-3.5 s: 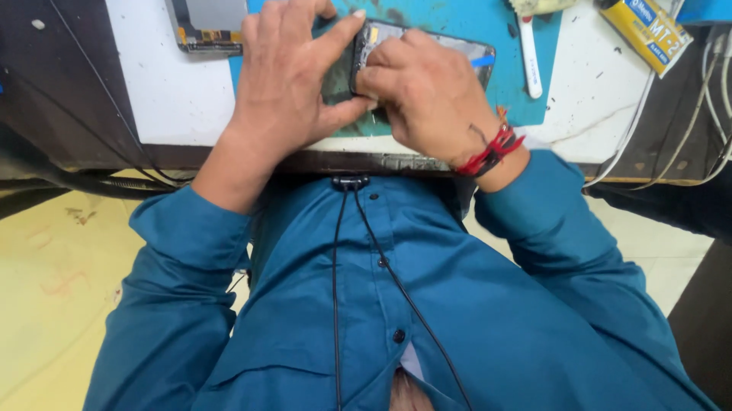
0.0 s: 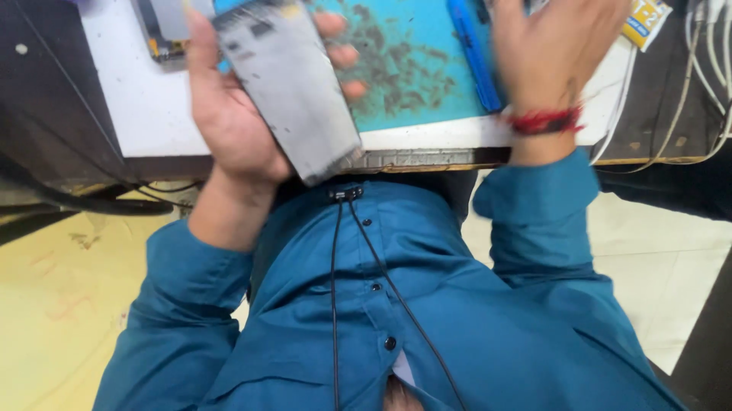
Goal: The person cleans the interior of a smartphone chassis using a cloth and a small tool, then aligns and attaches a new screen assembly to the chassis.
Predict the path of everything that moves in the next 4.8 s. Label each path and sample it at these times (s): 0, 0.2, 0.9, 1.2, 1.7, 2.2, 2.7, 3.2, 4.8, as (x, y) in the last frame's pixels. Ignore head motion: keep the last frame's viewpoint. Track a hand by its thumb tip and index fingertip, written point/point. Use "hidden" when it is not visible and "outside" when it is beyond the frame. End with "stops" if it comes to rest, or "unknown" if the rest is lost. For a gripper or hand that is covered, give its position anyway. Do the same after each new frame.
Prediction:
silver smartphone chassis: (291, 91) (324, 127) (358, 167) (355, 166) (351, 161) (350, 157) (327, 132) (269, 71) (269, 54)
crumpled yellowish cloth: hidden hidden (319, 93) (346, 89) (444, 31) (450, 41) (270, 91) (256, 132) outside
left hand: (183, 28)/(295, 22) (233, 53)/(354, 37) (305, 92)/(391, 101) (307, 92)/(394, 108) (289, 79)/(397, 81) (285, 73)/(395, 82) (264, 54)/(341, 53) (196, 35)/(276, 40) (190, 114)/outside

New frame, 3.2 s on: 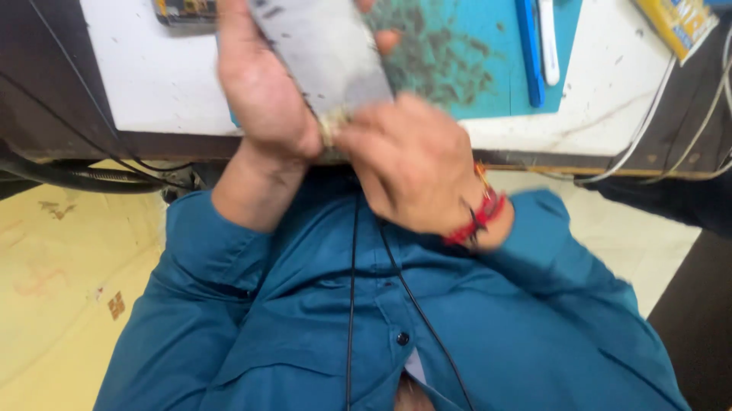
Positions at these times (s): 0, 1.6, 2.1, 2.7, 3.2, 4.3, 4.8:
silver smartphone chassis: (324, 48) (340, 33) (339, 108) (327, 102) (356, 113) (370, 32) (370, 32)
crumpled yellowish cloth: (335, 123) outside stops
new screen assembly with white front: hidden hidden hidden hidden outside (461, 66) (415, 70)
left hand: outside/(333, 13) (247, 90)/outside (247, 135)/(289, 8) (196, 78)/outside (282, 44)/(366, 19) (417, 80)/(415, 60) (341, 74)/(369, 66)
right hand: (364, 144)/(351, 134) outside outside outside outside (473, 48)/(454, 51) (468, 86)/(459, 56)

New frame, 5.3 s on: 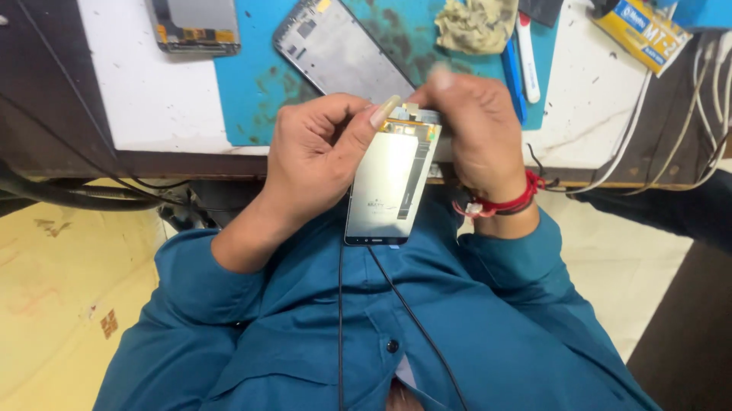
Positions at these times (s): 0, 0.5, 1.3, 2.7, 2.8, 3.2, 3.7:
new screen assembly with white front: (391, 177) (388, 177) (390, 172) (385, 168) (387, 166) (387, 153) (386, 156)
left hand: (379, 112)/(387, 122) (377, 116)/(384, 120) (373, 122)/(388, 108) (366, 120)/(376, 119) (365, 117)/(376, 116) (360, 109)/(377, 98) (363, 112)/(378, 97)
right hand: (434, 84)/(408, 104) (421, 98)/(408, 109) (409, 116)/(412, 93) (399, 110)/(404, 86) (398, 108)/(405, 83) (408, 97)/(408, 67) (398, 102)/(406, 91)

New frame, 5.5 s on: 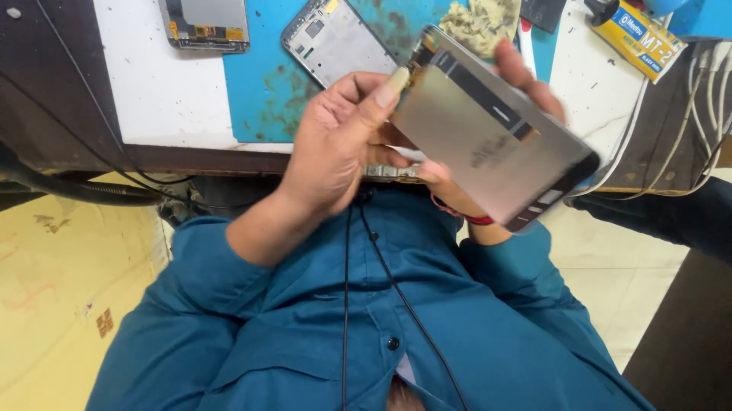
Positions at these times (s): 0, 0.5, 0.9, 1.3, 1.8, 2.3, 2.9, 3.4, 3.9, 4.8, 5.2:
silver smartphone chassis: (343, 51) (366, 61) (368, 57) (373, 50) (368, 63) (387, 115) (399, 89) (382, 62) (375, 54) (342, 28) (364, 43)
new screen assembly with white front: (489, 128) (619, 123) (609, 119) (594, 124) (529, 147) (500, 104) (503, 93) (542, 91) (548, 92) (506, 112) (491, 117)
left hand: (388, 97)/(401, 78) (316, 62)/(284, 12) unknown
right hand: (426, 176)/(548, 81) (626, 186)/(632, 72) (627, 179)/(610, 69) (602, 175)/(563, 72) (575, 179)/(473, 116) (529, 141)/(462, 61) (512, 135)/(468, 60) (555, 129)/(508, 47) (567, 123)/(517, 57) (480, 165)/(498, 75) (453, 164)/(489, 84)

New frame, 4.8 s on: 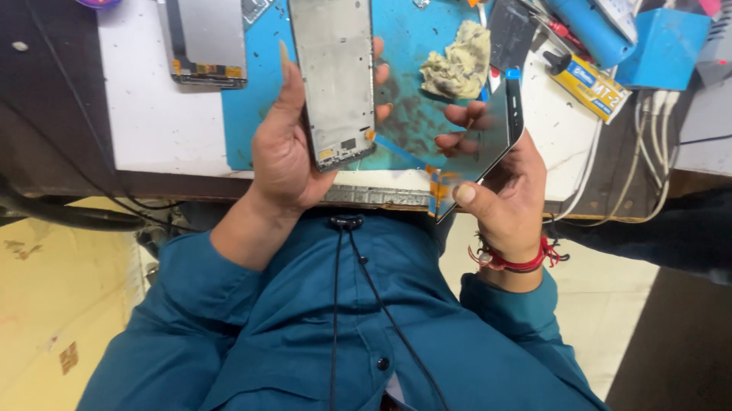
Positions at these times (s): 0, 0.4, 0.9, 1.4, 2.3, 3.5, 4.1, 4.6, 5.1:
silver smartphone chassis: (336, 71) (355, 83) (359, 90) (356, 94) (377, 106) (369, 99) (351, 109) (348, 100) (350, 123)
new screen assembly with white front: (483, 143) (470, 147) (498, 155) (537, 158) (446, 139) (452, 160) (372, 99) (352, 100) (352, 121)
left hand: (285, 68)/(349, 40) (330, 103)/(341, 35) (349, 130)/(329, 34) (342, 128)/(331, 36) (368, 160)/(332, 48) (349, 138)/(314, 45) (337, 113)/(364, 73) (330, 99)/(363, 77) (311, 85)/(326, 79)
right hand: (460, 190)/(475, 111) (437, 189)/(468, 118) (473, 198)/(497, 118) (518, 200)/(542, 119) (424, 184)/(444, 108) (427, 193)/(462, 117) (358, 163)/(377, 117) (398, 157)/(409, 127) (386, 177)/(382, 166)

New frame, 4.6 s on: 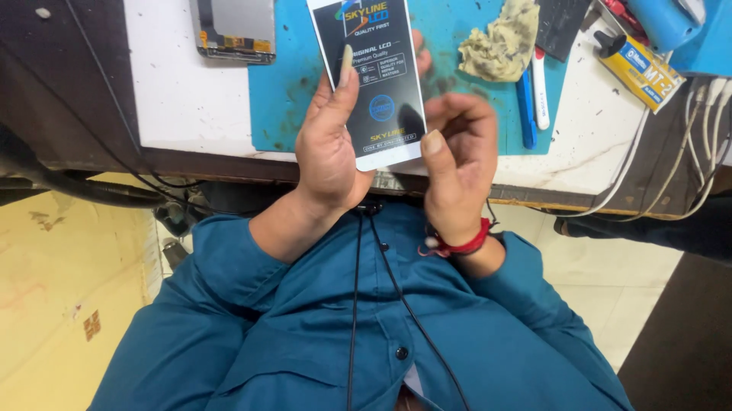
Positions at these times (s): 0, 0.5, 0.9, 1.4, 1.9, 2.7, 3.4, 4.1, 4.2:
silver smartphone chassis: (368, 74) (369, 99) (383, 105) (395, 115) (349, 96) (396, 90) (412, 110) (420, 115) (420, 115)
new screen assembly with white front: (373, 74) (371, 98) (389, 112) (401, 115) hidden hidden hidden hidden hidden
left hand: (349, 72)/(387, 48) (329, 55)/(346, 48) (386, 89)/(386, 59) (410, 95)/(397, 54) (269, 51)/(371, 8) (365, 99)/(374, 52) (386, 119)/(386, 75) (394, 128)/(394, 74) (395, 128)/(395, 74)
right hand: (419, 140)/(433, 106) (403, 161)/(399, 149) (414, 157)/(408, 150) (409, 160)/(391, 152) (374, 188)/(413, 132) (418, 149)/(419, 120) (413, 99)/(450, 42) (418, 109)/(465, 43) (417, 107)/(465, 43)

